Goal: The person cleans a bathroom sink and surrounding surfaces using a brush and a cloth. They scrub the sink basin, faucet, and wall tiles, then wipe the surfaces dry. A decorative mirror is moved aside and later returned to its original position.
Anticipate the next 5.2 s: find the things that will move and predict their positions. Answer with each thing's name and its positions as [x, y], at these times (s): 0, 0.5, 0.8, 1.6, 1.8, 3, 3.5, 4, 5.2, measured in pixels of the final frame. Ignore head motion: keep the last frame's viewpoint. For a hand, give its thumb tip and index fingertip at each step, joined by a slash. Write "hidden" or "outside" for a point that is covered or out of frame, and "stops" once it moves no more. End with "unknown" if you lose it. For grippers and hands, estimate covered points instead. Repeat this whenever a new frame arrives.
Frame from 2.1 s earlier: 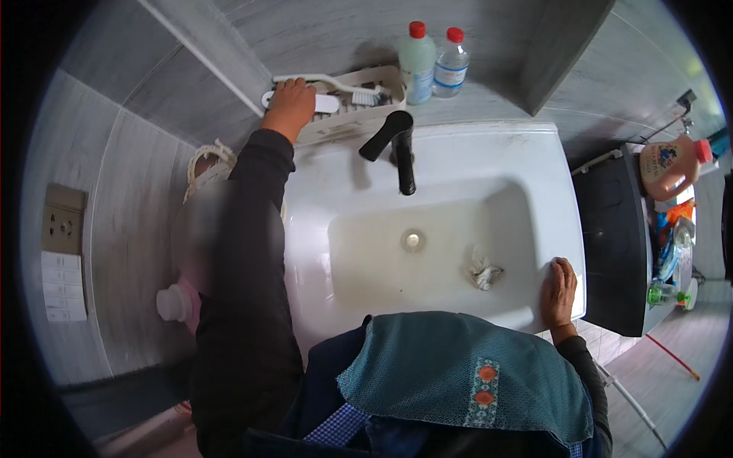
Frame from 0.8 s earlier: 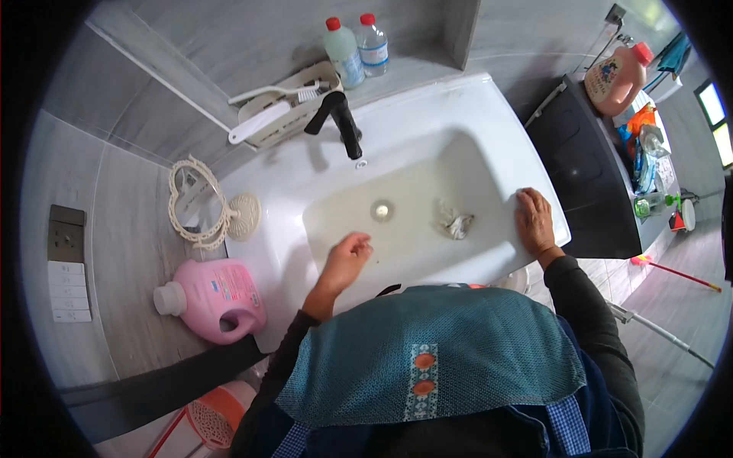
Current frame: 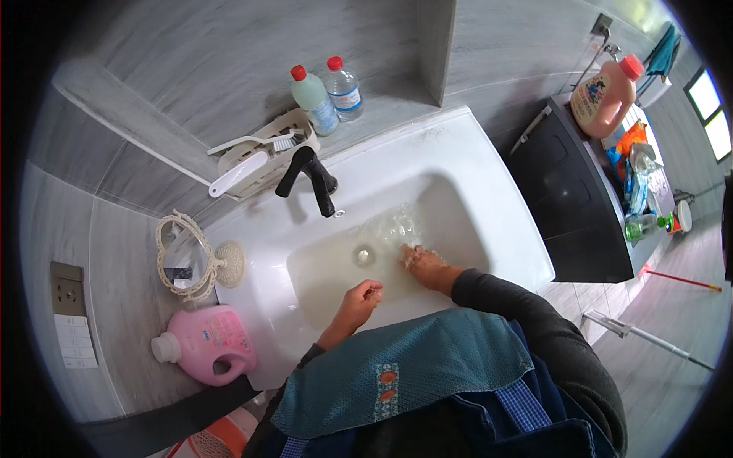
small white cloth: [409, 251] [398, 252] [408, 251] [388, 270] [387, 264] [473, 185] [488, 117] [455, 120] [441, 130]
left hand: [379, 292]/[381, 287] [379, 283]/[385, 279] [380, 285]/[386, 281] [386, 272]/[387, 257] [375, 262]/[378, 259] [354, 262]/[356, 259] [308, 351]/[308, 347] [320, 360]/[319, 355] [324, 354]/[323, 349]
right hand: [407, 265]/[401, 258] [391, 241]/[392, 252] [402, 250]/[398, 246] [386, 264]/[369, 258] [396, 254]/[381, 251] [481, 172]/[472, 179] [485, 117]/[490, 121] [423, 134]/[437, 118] [420, 145]/[440, 132]

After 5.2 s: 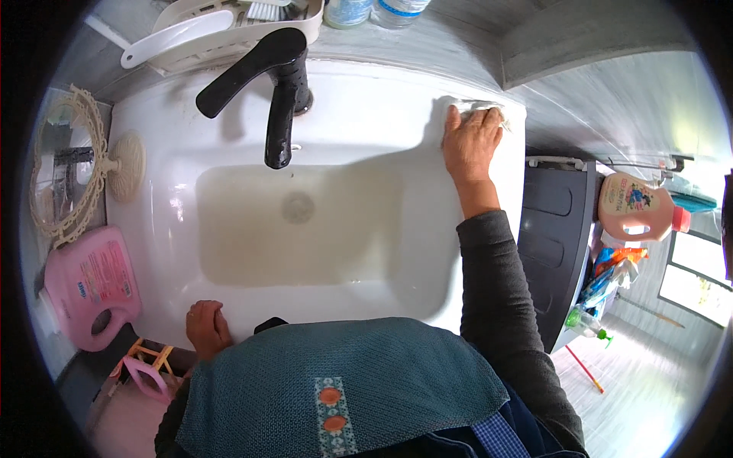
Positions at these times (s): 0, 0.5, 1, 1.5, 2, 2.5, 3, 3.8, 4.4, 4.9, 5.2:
small white cloth: [481, 111] [393, 97] [322, 187] [352, 223] [358, 203] [393, 169] [441, 82] [311, 191] [464, 93] [484, 131] [384, 125]
left hand: [217, 312]/[217, 306] [217, 310]/[217, 304] [216, 306]/[217, 301] [218, 306]/[219, 300] [219, 308]/[219, 301] [219, 307]/[220, 302] [220, 311]/[221, 305] [218, 307]/[220, 301] [217, 309]/[217, 303] [222, 303]/[212, 291] [232, 305]/[222, 286]
right hand: [447, 110]/[476, 110] [385, 129]/[389, 100] [336, 225]/[330, 207] [343, 235]/[341, 224] [352, 200]/[348, 195] [391, 171]/[401, 163] [414, 98]/[442, 78] [335, 185]/[317, 179] [474, 114]/[464, 96] [496, 155]/[499, 137] [401, 149]/[384, 130]

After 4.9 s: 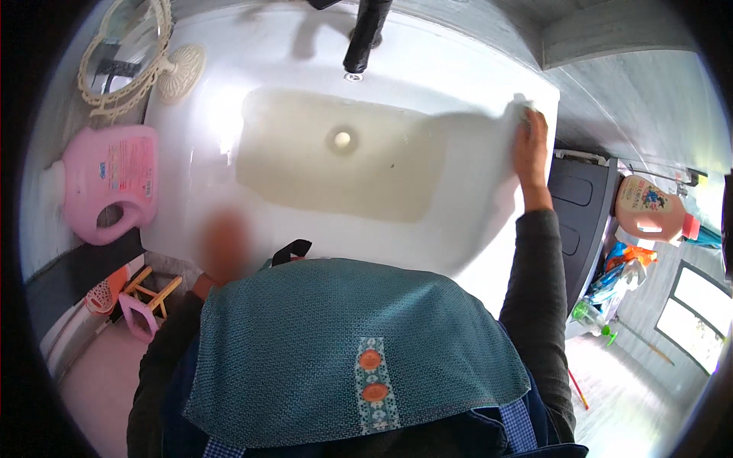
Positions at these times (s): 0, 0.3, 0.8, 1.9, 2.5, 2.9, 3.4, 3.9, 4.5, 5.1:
small white cloth: [521, 105] [436, 80] [368, 95] [411, 121] [474, 130] [441, 223] [467, 185] [384, 157] [369, 181] [379, 184]
left hand: [241, 229]/[234, 215] [251, 233]/[246, 211] [249, 230]/[244, 210] [255, 231]/[247, 207] [253, 233]/[245, 208] [247, 221]/[244, 206] [246, 224]/[246, 215] [254, 226]/[251, 212] [261, 215]/[258, 205] [286, 219]/[292, 203]
right hand: [529, 128]/[534, 113] [448, 105]/[436, 85] [389, 121]/[371, 100] [425, 125]/[410, 111] [487, 145]/[485, 137] [463, 236]/[462, 234] [482, 205]/[474, 198] [383, 167]/[387, 167] [354, 160]/[354, 165] [383, 162]/[370, 175]

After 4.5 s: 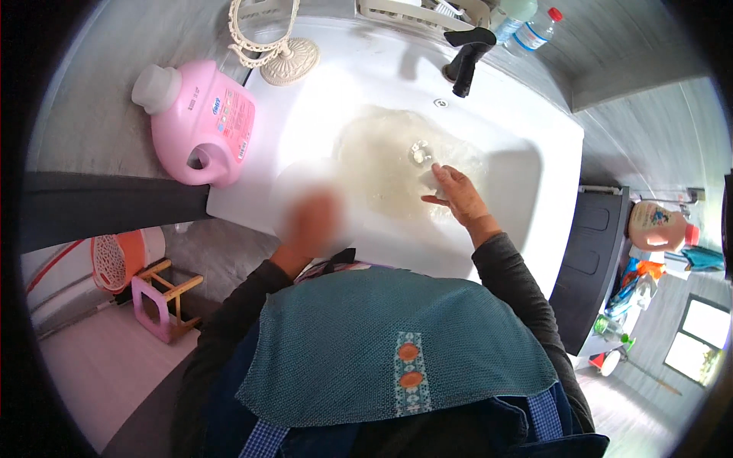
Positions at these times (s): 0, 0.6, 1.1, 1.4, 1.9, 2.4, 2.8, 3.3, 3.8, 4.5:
small white cloth: [441, 189] [459, 186] [418, 153] [332, 34] [336, 24] [363, 25] [372, 56] [362, 72] [388, 160] [393, 153]
left hand: [330, 211]/[329, 201] [378, 204]/[385, 191] [407, 156]/[407, 142] [344, 40]/[338, 34] [340, 29]/[338, 23] [364, 35]/[368, 33] [366, 47]/[371, 50] [351, 57]/[361, 60] [380, 166]/[387, 161] [404, 160]/[404, 155]
right hand: [433, 169]/[427, 175] [465, 168]/[452, 178] [474, 189]/[480, 168] [563, 225]/[578, 220] [557, 234]/[569, 232] stops

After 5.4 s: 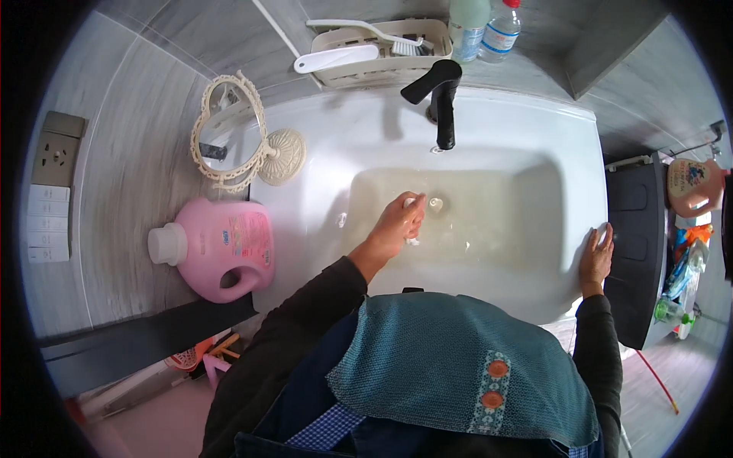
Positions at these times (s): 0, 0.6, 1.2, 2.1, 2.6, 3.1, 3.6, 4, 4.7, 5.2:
small white cloth: [411, 215] [399, 203] [361, 162] [311, 111] [319, 107] [353, 105] [423, 182] [377, 104] [424, 126] [350, 123]
left hand: [424, 203]/[422, 207] [396, 198]/[400, 202] [394, 189]/[398, 196] [316, 124]/[320, 107] [322, 114]/[327, 96] [345, 107]/[352, 100] [404, 164]/[415, 162] [366, 103]/[373, 95] [415, 131]/[423, 123] [349, 129]/[356, 119]

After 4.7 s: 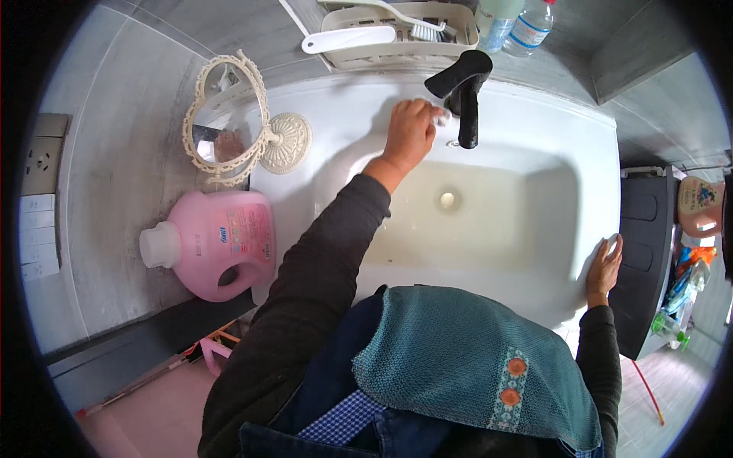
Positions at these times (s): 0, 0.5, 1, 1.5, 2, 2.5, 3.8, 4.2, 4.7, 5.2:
small white cloth: [441, 117] [361, 108] [391, 78] [393, 95] [396, 113] hidden hidden [403, 118] [497, 151] [487, 103]
left hand: [431, 121]/[439, 113] [360, 115]/[368, 105] [384, 82]/[389, 74] [452, 87]/[450, 81] [391, 100]/[398, 101] [347, 99]/[346, 87] [433, 94]/[445, 94] [401, 114]/[405, 107] [480, 178]/[497, 155] [499, 144]/[486, 119]

